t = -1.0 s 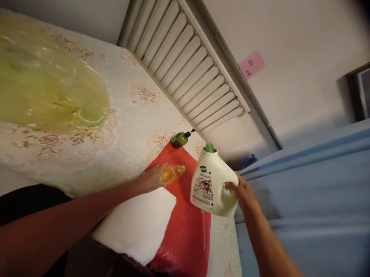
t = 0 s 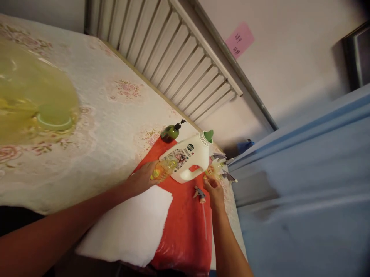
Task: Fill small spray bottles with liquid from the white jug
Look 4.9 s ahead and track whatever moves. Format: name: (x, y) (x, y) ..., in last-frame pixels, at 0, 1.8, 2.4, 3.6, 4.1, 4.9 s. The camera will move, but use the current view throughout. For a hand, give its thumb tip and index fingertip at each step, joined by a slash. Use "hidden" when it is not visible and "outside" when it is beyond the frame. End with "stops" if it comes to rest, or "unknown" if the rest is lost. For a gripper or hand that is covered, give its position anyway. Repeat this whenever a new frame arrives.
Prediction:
small clear yellow bottle: (162, 170) (161, 170) (165, 163) (189, 220) (190, 221) (192, 226)
grey trigger spray head with tube: (199, 195) (210, 226) (218, 248) (291, 274) (254, 248) (221, 234)
left hand: (159, 180)/(160, 164) (162, 181)/(162, 159) (173, 171)/(164, 155) (187, 234)/(190, 208) (187, 236)/(191, 209) (197, 236)/(195, 215)

